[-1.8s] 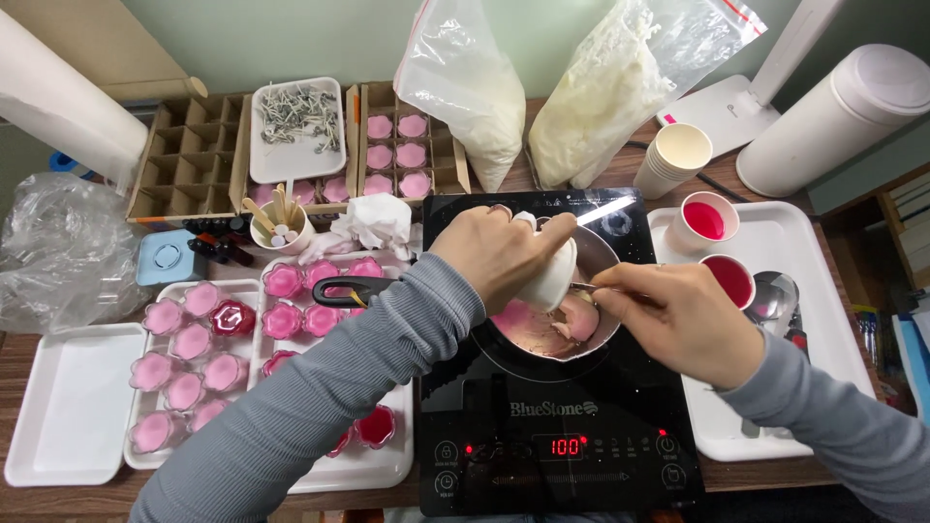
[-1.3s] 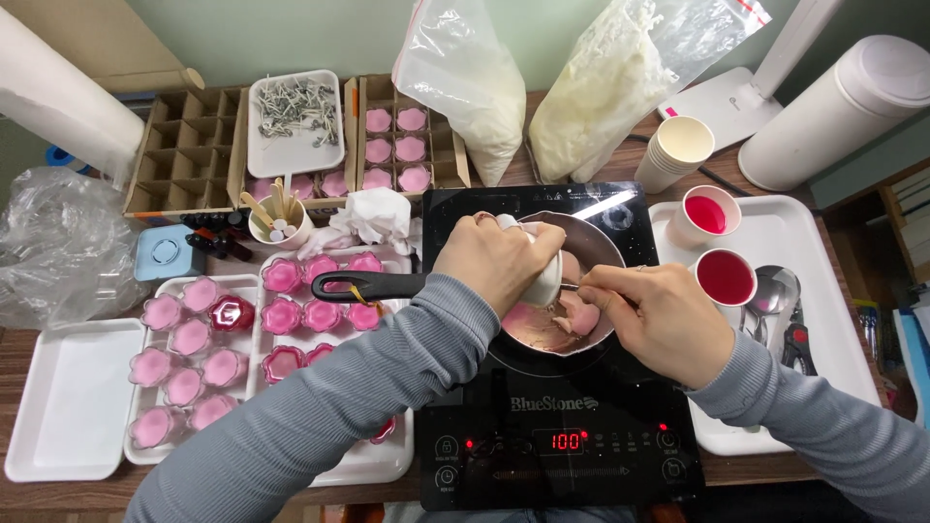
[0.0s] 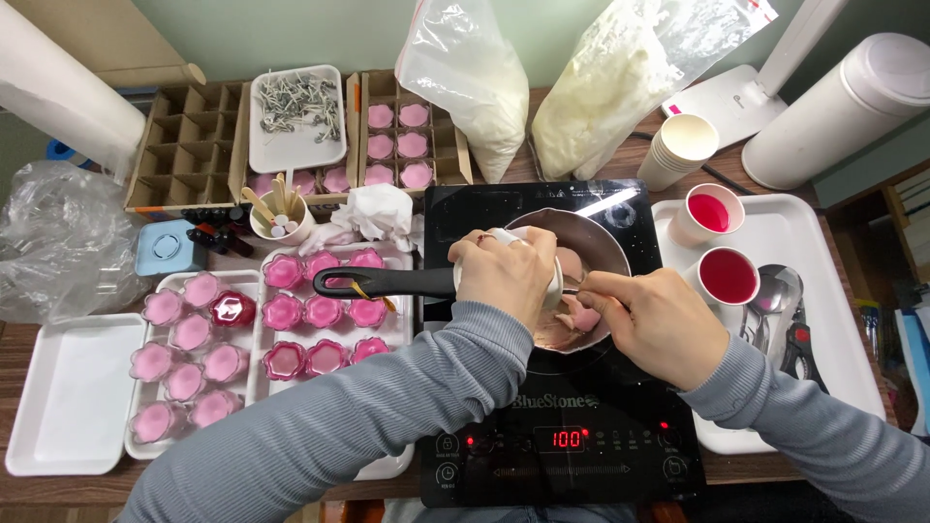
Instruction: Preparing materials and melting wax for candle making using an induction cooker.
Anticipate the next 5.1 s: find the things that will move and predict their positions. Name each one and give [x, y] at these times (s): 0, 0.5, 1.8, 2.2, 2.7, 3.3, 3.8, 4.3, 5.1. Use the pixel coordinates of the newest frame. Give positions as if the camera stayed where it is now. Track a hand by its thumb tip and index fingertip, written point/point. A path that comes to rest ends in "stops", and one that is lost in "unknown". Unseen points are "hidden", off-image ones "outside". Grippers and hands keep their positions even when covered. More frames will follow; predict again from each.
paper cup of peach wax: [520, 276] [523, 274] [528, 272] [525, 270] [528, 268] [523, 271] [510, 257] [537, 272] [524, 269]
small metal spoon: [573, 292] [575, 290] [581, 268] [598, 269] [592, 271] [578, 273] [584, 268] [583, 277] [600, 283]
left hand: [521, 274]/[520, 234] [528, 289]/[518, 234] [514, 303]/[536, 233] [517, 308]/[536, 247] [525, 303]/[529, 241] [515, 291]/[510, 239] [510, 279]/[493, 220] [521, 282]/[508, 242] [516, 283]/[520, 222]
right hand: [597, 298]/[583, 290] [602, 297]/[584, 287] [642, 291]/[595, 257] [626, 275]/[579, 257] [649, 289]/[576, 258] [625, 300]/[573, 263] [662, 321]/[593, 266] [630, 306]/[585, 275] [637, 299]/[614, 277]

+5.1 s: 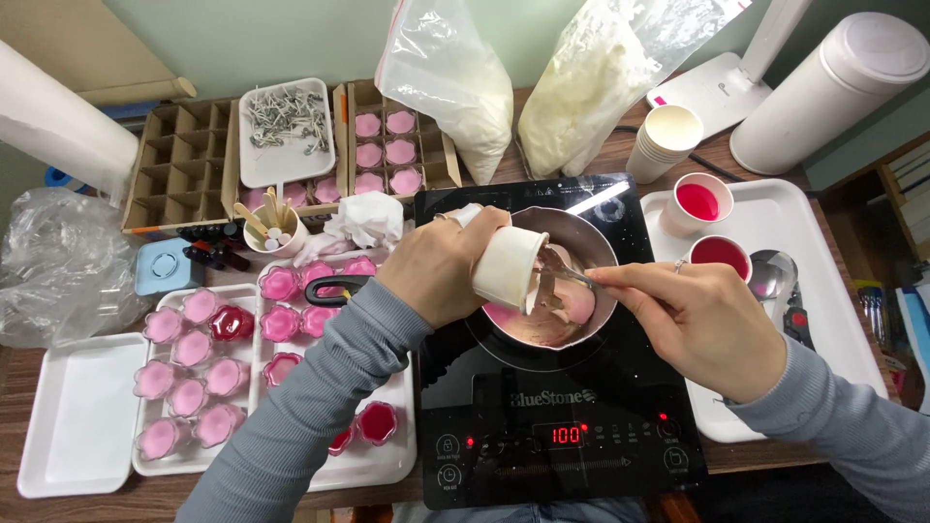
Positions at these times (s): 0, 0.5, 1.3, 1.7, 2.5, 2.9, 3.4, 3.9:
paper cup of peach wax: [510, 267] [498, 260] [499, 291] [493, 303] [458, 309] [465, 303] [455, 291] [458, 294]
small metal spoon: [584, 278] [614, 278] [612, 297] [619, 289] [581, 255] [573, 278] [575, 301] [601, 280]
left hand: [503, 282]/[502, 221] [479, 264]/[469, 227] [524, 307]/[481, 241] [533, 317]/[477, 252] [505, 316]/[448, 259] [519, 327]/[454, 256] [506, 338]/[439, 247] [507, 338]/[443, 249]
right hand: [622, 291]/[597, 271] [649, 299]/[626, 275] [655, 317]/[639, 297] [641, 302]/[639, 282] [614, 255]/[605, 243] [598, 298]/[590, 282] [604, 307]/[594, 299] [629, 270]/[633, 264]

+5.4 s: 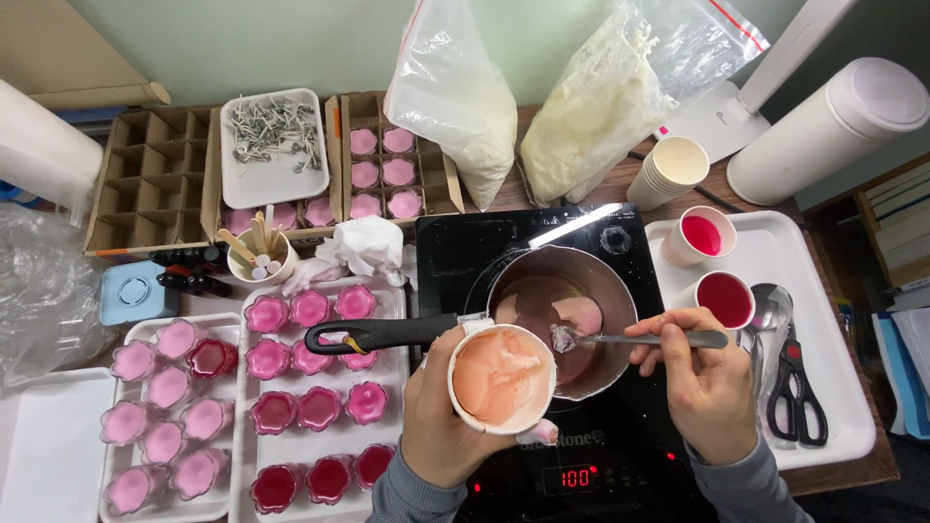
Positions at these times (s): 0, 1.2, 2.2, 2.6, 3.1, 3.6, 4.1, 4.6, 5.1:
paper cup of peach wax: [500, 378] [488, 377] [487, 380] [481, 383] stops
small metal spoon: [631, 338] [611, 389] [610, 390] [568, 343] [613, 384] [580, 350] [611, 390] [580, 345] [633, 363]
left hand: [559, 432]/[481, 328] [548, 418]/[470, 323] [549, 423]/[469, 328] [543, 428]/[461, 329] [539, 429]/[458, 330] [537, 430]/[457, 332] [539, 431]/[459, 334] [541, 432]/[462, 335] [537, 422]/[461, 333]
right hand: [669, 325]/[651, 326] [633, 398]/[622, 381] [631, 408]/[624, 393] [594, 367]/[579, 353] [641, 405]/[630, 393] [606, 380]/[588, 359] [640, 411]/[626, 399] [607, 369]/[591, 353] [668, 392]/[658, 376]

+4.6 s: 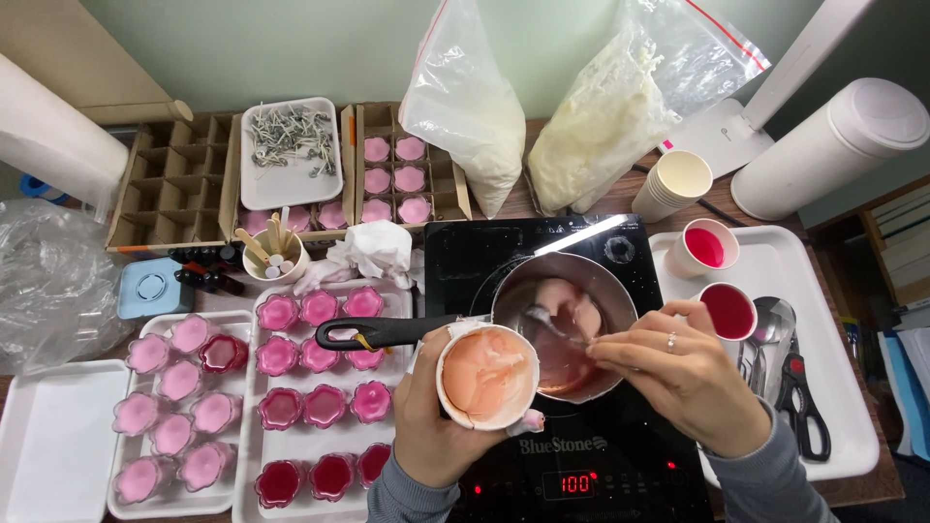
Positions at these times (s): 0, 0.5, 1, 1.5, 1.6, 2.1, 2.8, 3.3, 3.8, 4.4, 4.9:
small metal spoon: [584, 343] [635, 361] [647, 381] [625, 352] [609, 352] [588, 381] [635, 346] [604, 357] [599, 335] [608, 372] [586, 331]
right hand: [610, 366]/[595, 350] [669, 389]/[659, 373] [677, 393]/[671, 377] [650, 366]/[645, 353] [635, 367]/[628, 351] [607, 387]/[599, 376] [654, 357]/[653, 340] [623, 377]/[615, 364] [619, 348]/[614, 336] [628, 384]/[621, 371] [605, 336]/[599, 327]

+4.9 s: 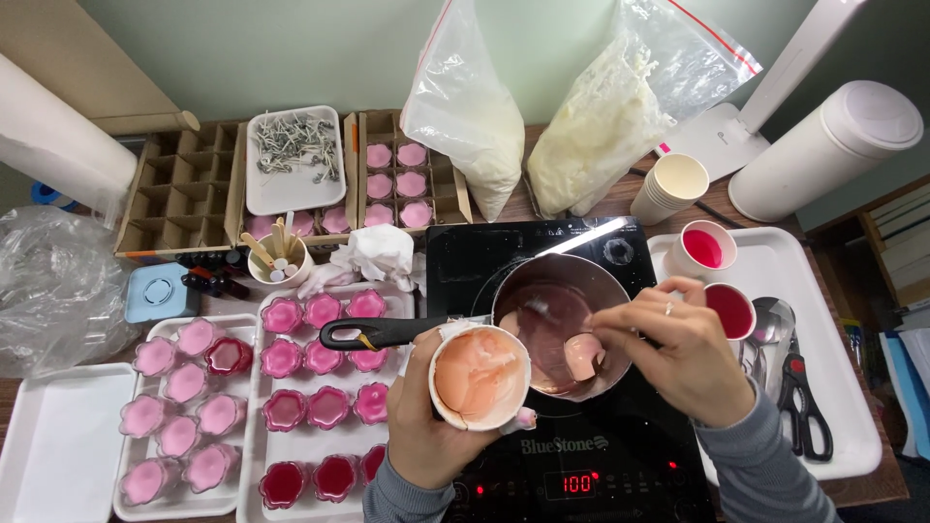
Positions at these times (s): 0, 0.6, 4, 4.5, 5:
paper cup of peach wax: [480, 376] [489, 374] [676, 451] [825, 483] [808, 458]
small metal spoon: [584, 327] [656, 330] [779, 407] stops
left hand: [539, 419]/[464, 326] [547, 412]/[475, 324] [716, 499]/[687, 391] outside/[831, 430] [829, 513]/[812, 416]
right hand: [603, 333]/[596, 323] [696, 329]/[691, 312] [778, 401]/[789, 393] [791, 404]/[804, 392] [796, 423]/[827, 410]

